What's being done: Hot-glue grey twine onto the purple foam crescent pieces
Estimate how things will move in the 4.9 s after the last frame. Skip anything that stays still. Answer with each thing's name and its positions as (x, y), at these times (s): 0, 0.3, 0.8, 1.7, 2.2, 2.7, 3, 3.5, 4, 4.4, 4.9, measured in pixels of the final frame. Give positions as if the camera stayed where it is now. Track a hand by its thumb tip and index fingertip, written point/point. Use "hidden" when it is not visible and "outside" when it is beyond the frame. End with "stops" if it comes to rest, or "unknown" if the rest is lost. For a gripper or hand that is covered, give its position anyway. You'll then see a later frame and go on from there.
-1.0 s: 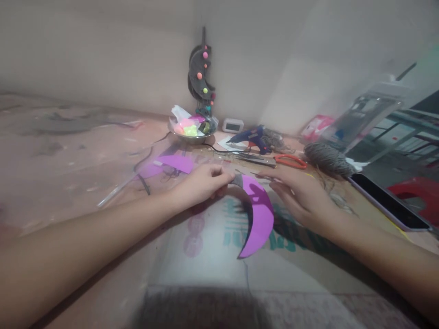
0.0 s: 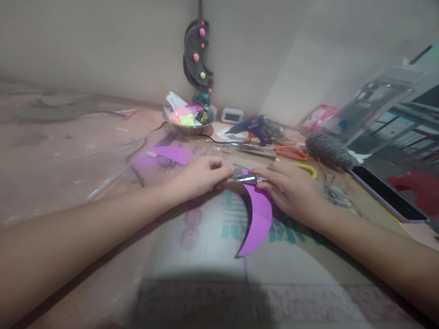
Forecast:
purple foam crescent with twine-wrapped tip: (261, 215) (261, 215) (264, 220) (270, 224) (269, 220) (270, 207) (262, 188) (278, 159) (266, 138) (250, 119) (248, 122)
small metal thread snips: (247, 179) (247, 179) (251, 178) (258, 174) (241, 135) (208, 115) (209, 121) stops
strand of grey twine: hidden hidden hidden hidden hidden hidden hidden (265, 169) (247, 172) (243, 176) (246, 182)
left hand: (235, 169)/(224, 183) (235, 168)/(225, 181) (239, 169)/(229, 181) (240, 170)/(228, 183) (244, 176)/(232, 188) (239, 165)/(231, 179) (232, 154)/(228, 161) (230, 152)/(231, 172) (228, 153)/(220, 167) (220, 143)/(216, 158) (219, 143)/(217, 155)
right hand: (258, 184)/(250, 174) (259, 184)/(249, 174) (263, 185)/(252, 174) (269, 179)/(258, 168) (251, 141)/(240, 129) (209, 108)/(209, 99) (253, 123)/(252, 139) (280, 175)/(271, 178) (262, 165)/(276, 142) (259, 185)/(249, 185) (256, 190)/(251, 183)

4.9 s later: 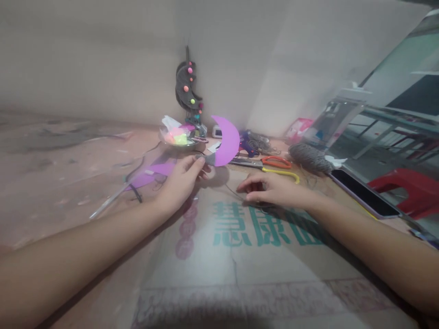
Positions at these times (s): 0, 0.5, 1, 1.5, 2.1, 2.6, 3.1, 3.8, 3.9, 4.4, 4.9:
purple foam crescent with twine-wrapped tip: (230, 141) (228, 140) (233, 147) (238, 146) (245, 155) (230, 146) (234, 149) stops
blue hot glue gun: (244, 142) (244, 142) (244, 142) (248, 141) (252, 132) (269, 160) (259, 180) stops
strand of grey twine: (234, 192) (232, 189) (247, 191) hidden hidden hidden hidden hidden hidden hidden hidden
left hand: (207, 159)/(207, 170) (202, 160)/(204, 171) (204, 161)/(204, 169) (211, 167)/(210, 175) (214, 173)/(214, 182) (209, 167)/(204, 175) (211, 169)/(209, 177) stops
right hand: (244, 198)/(240, 193) (244, 198)/(247, 199) (275, 187)/(273, 190) (250, 148)/(251, 139) (245, 143)/(249, 145) (260, 173)/(260, 174) (253, 189)/(256, 190) stops

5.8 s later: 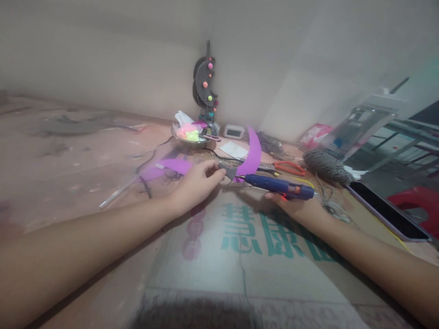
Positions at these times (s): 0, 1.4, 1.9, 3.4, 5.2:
purple foam crescent with twine-wrapped tip: (254, 154) (254, 157) (254, 157) (259, 149) (266, 156)
blue hot glue gun: (279, 186) (280, 182) (281, 183) (292, 181) (246, 138)
right hand: (266, 192)/(269, 190) (267, 188)/(269, 187) (267, 186)/(270, 184) (277, 192)/(273, 192) (250, 146)/(253, 143)

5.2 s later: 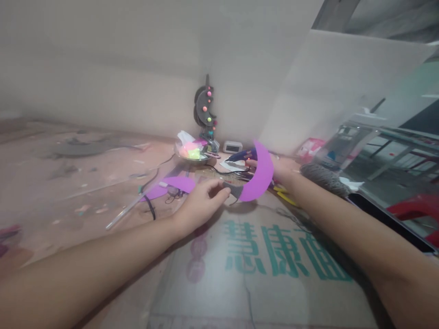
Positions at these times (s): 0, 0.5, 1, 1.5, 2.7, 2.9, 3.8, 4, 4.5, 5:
purple foam crescent with twine-wrapped tip: (263, 174) (249, 162) (263, 173) (261, 198) (273, 229) (279, 232) (273, 205) (275, 205) (279, 211) (259, 178)
strand of grey twine: hidden hidden (244, 196) (249, 200) (260, 203) (260, 203) (245, 200) hidden hidden hidden
left hand: (229, 190)/(223, 200) (224, 182)/(220, 191) (228, 191)/(222, 200) (228, 196)/(223, 203) (234, 211)/(228, 217) (235, 213)/(229, 220) (235, 197)/(227, 208) (238, 200)/(230, 209) (241, 204)/(233, 214) (227, 186)/(219, 195)
right hand: (248, 163)/(251, 159) (243, 198)/(237, 196) (250, 199)/(242, 203) (261, 190)/(261, 193) (270, 183)/(271, 185) (268, 181)/(270, 184) (250, 204)/(245, 206) (249, 206)/(244, 206) (246, 202)/(246, 205) (256, 200)/(255, 200)

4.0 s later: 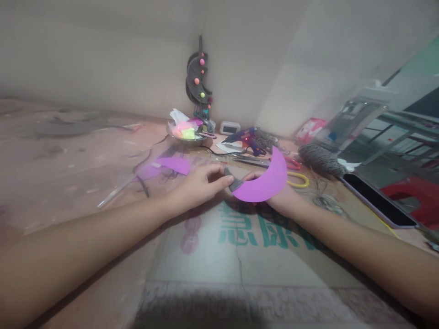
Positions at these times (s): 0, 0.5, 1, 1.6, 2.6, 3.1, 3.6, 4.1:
purple foam crescent with twine-wrapped tip: (271, 183) (274, 189) (256, 155) (254, 159) (251, 155) (245, 154) (247, 154) (252, 157)
left hand: (233, 178)/(225, 188) (236, 182)/(227, 192) (222, 164)/(214, 174) (236, 187)/(235, 189) (231, 183)/(229, 190) (230, 178)/(228, 185) (231, 178)/(230, 186) (231, 185)/(233, 192)
right hand: (245, 185)/(240, 186) (242, 181)/(241, 184) (252, 178)/(250, 178) (249, 177)/(253, 189) (248, 175)/(246, 182) (250, 171)/(248, 171) (259, 162)/(260, 167) (250, 185)/(242, 175)

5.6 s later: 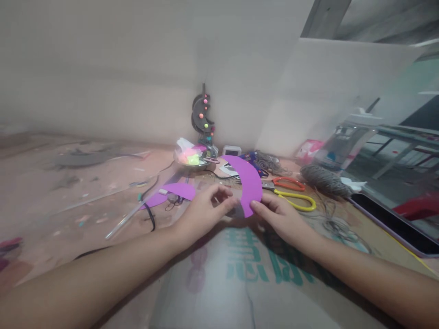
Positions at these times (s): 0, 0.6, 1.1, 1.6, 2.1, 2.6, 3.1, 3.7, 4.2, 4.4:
purple foam crescent with twine-wrapped tip: (251, 182) (240, 194) (245, 192) (257, 175) (258, 177) (256, 177) (254, 179) (251, 174) (256, 176) (256, 178)
strand of grey twine: (233, 202) hidden hidden (240, 193) (242, 199) (241, 198) (240, 197) (238, 194) (241, 197) (239, 199)
left hand: (237, 200)/(234, 202) (233, 202)/(231, 214) (214, 179)/(215, 189) (231, 196)/(234, 199) (238, 209)/(234, 217) (236, 208)/(233, 216) (235, 206)/(233, 214) (233, 201)/(231, 210) (236, 206)/(233, 213) (238, 209)/(237, 214)
right hand: (249, 204)/(248, 214) (241, 214)/(247, 228) (246, 212)/(248, 224) (255, 196)/(261, 210) (246, 206)/(249, 213) (248, 202)/(252, 212) (257, 195)/(258, 211) (245, 210)/(251, 216) (251, 200)/(253, 211) (246, 205)/(252, 215)

